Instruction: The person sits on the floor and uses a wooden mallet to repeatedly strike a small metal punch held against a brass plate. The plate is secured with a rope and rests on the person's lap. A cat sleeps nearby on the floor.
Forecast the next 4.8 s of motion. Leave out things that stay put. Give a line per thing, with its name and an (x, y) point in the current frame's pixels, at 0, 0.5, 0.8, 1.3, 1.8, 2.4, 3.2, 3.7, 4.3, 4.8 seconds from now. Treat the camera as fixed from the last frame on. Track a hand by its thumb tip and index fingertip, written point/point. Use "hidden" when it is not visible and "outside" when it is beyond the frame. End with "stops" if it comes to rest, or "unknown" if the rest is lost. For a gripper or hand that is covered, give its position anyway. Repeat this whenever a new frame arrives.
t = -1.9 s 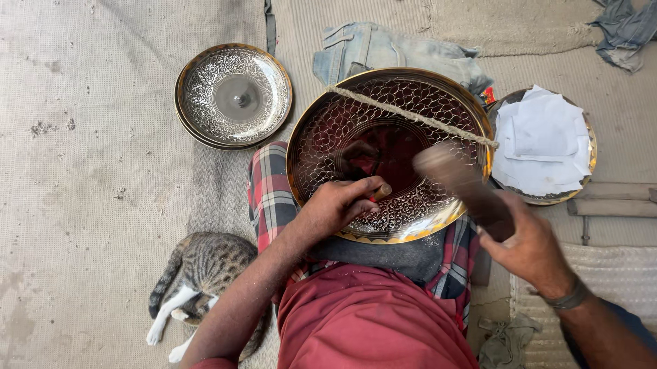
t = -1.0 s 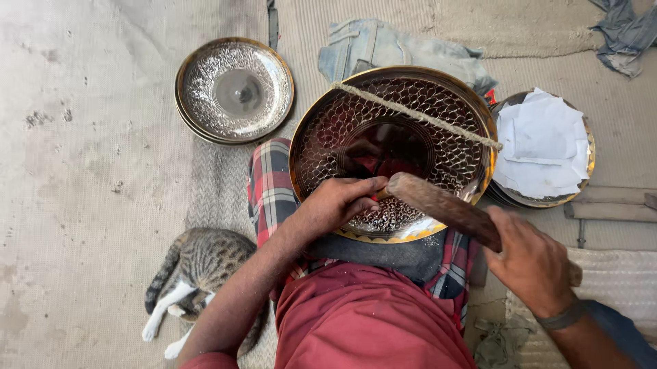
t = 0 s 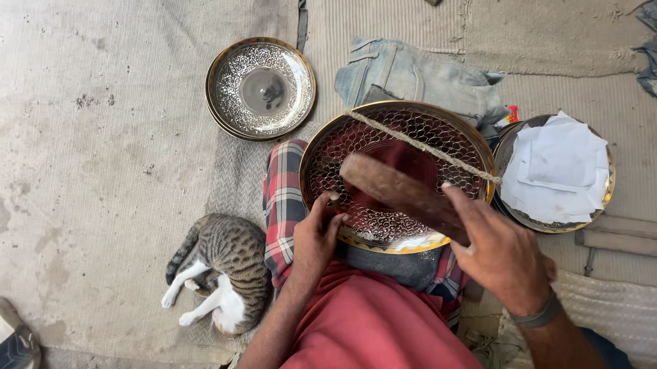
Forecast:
wooden mallet: (426, 207) (424, 181) (430, 223) (404, 206) (417, 217) (506, 195) (478, 255) (497, 253) (506, 255) (473, 259)
small metal punch with red band: (332, 204) (333, 210) (332, 214) (331, 210) (336, 201) (341, 190) (408, 223) stops
left hand: (343, 217)/(334, 195) (341, 220)/(334, 200) (342, 221)/(330, 197) (338, 221)/(331, 202) (341, 222)/(334, 206) (345, 197)/(341, 177) (395, 237)/(420, 214) stops
right hand: (450, 240)/(451, 186) (437, 227)/(450, 173) (462, 230)/(436, 195) (432, 244)/(428, 188) (447, 237)/(420, 187) (455, 222)/(500, 205) (469, 281)/(498, 256) (471, 280)/(496, 256) (473, 285)/(497, 263) (477, 292)/(498, 261)

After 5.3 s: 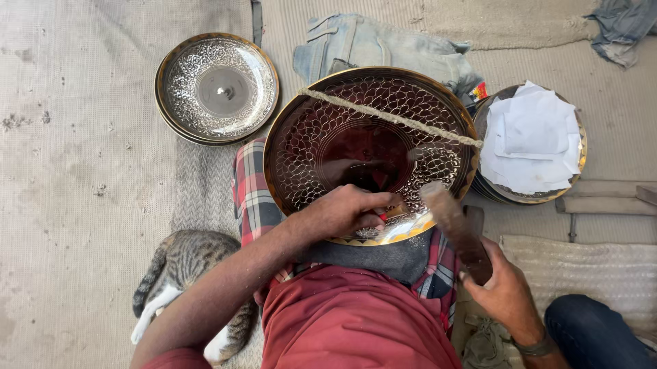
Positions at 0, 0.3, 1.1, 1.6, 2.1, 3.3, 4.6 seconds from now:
wooden mallet: (460, 236) (518, 232) (503, 230) (458, 239) (468, 231) (463, 228) (499, 225)
left hand: (382, 227)/(402, 201) (385, 225)/(404, 199) (387, 228)/(407, 201) (388, 226)/(407, 200) (385, 223)/(401, 199) (387, 217)/(404, 192) (388, 216)/(407, 188)
right hand: (466, 276)/(479, 237) (470, 266)/(490, 231) (472, 263)/(496, 236) (470, 275)/(485, 241) (466, 271)/(483, 234) (477, 268)/(493, 232) (475, 251)/(499, 224)

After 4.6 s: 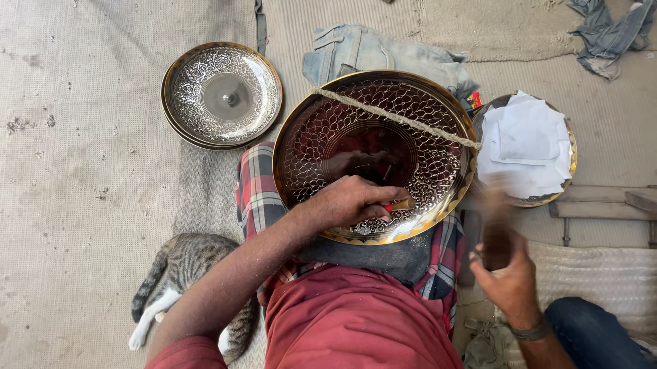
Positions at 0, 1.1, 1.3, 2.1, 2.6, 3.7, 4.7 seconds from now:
wooden mallet: (496, 230) (471, 229) (479, 229) (476, 234) (482, 234) (499, 238) (498, 240)
left hand: (389, 219)/(408, 192) (388, 217)/(409, 191) (389, 218)/(409, 190) (389, 217)/(419, 199) stops
right hand: (473, 255)/(496, 228) (474, 264)/(500, 230) (478, 261)/(497, 232) (468, 262)/(492, 234) (469, 260)/(496, 234) (467, 257)/(492, 240) (472, 258)/(507, 234)

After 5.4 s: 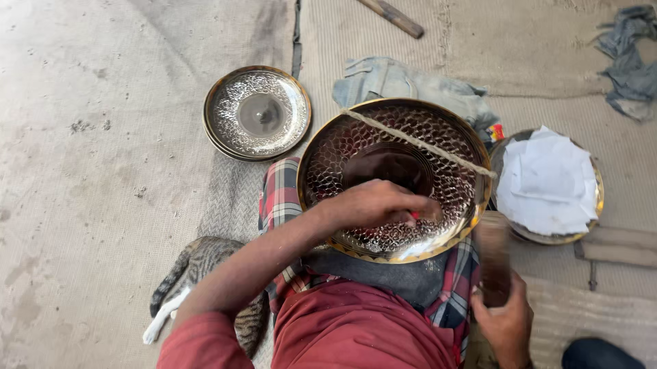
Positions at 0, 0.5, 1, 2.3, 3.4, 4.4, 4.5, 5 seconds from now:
wooden mallet: (494, 262) (505, 191) (445, 241) (426, 202) (444, 244) (444, 198) (417, 215) (422, 204)
small metal punch with red band: (423, 214) (351, 198) (339, 229) (347, 232) (345, 239) (342, 230) stops
large engraved brass plate: (393, 179) (392, 180) (391, 184) (394, 201) stops
left hand: (414, 225)/(438, 210) (357, 213)/(356, 188) (356, 237)/(342, 219) (355, 247)/(347, 222) (355, 249)/(349, 225) (353, 245)/(345, 220) stops
right hand: (476, 291)/(506, 268) (457, 231)/(491, 204) (454, 280)/(470, 229) (451, 257)/(448, 201) (454, 266)/(439, 207) (452, 244)/(462, 190) (444, 249)/(447, 195) (443, 259)/(439, 203)

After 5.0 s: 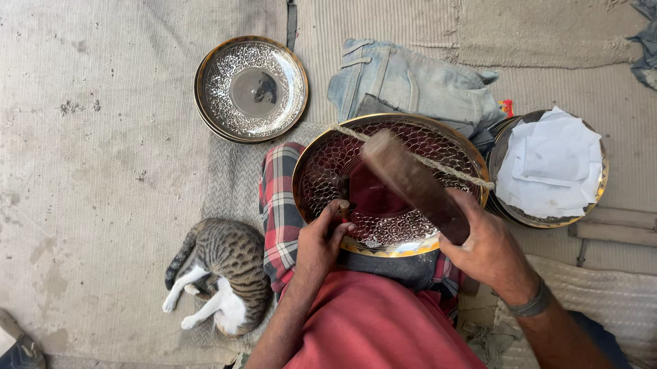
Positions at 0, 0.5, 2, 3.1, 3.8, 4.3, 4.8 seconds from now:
wooden mallet: (421, 191) (413, 202) (414, 216) (413, 192) (417, 216) (422, 218) (439, 177)
right hand: (437, 245)/(438, 191) (437, 245)/(436, 196) (448, 239)/(423, 201) (441, 234)/(432, 176) (448, 235)/(419, 189) (458, 236)/(421, 190) (450, 228)/(442, 179)

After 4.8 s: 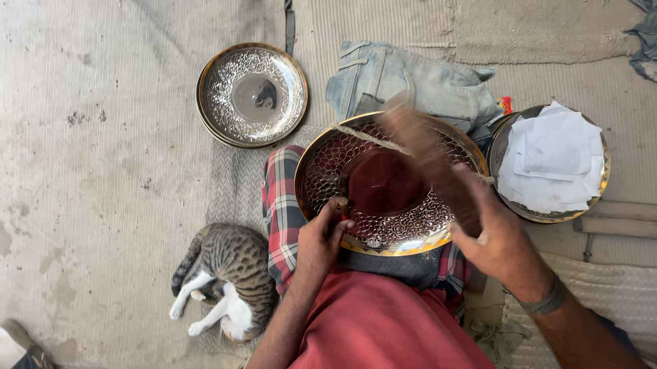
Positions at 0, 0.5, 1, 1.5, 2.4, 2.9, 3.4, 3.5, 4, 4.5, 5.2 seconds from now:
wooden mallet: (439, 174) (429, 182) (419, 191) (427, 222) (493, 167) (484, 231) (497, 196) (496, 202) (481, 214) (481, 206) (488, 206)
small metal punch with red band: (341, 209) (342, 208) (344, 208) (339, 214) (348, 195) (393, 197) (398, 195) (399, 196) (401, 195) stops
large engraved brass plate: (391, 182) (391, 183) (391, 182) (391, 183) (385, 167) (388, 161) (389, 160) (390, 159) stops
left hand: (351, 223)/(341, 199) (350, 222)/(339, 198) (349, 222)/(341, 198) (352, 223)/(344, 204) (356, 212)/(351, 186) (392, 209)/(396, 185) (395, 212)/(400, 183) (396, 211)/(402, 185) (397, 212)/(405, 183) (396, 213)/(407, 185) (397, 216)/(409, 188)
right hand: (453, 225)/(442, 175) (447, 235)/(434, 181) (445, 235)/(434, 182) (453, 242)/(419, 192) (464, 205)/(499, 179) (476, 266)/(500, 238) (496, 240)/(514, 207) (493, 242)/(514, 211) (497, 252)/(512, 217) (485, 247)/(507, 209) (486, 254)/(503, 213)

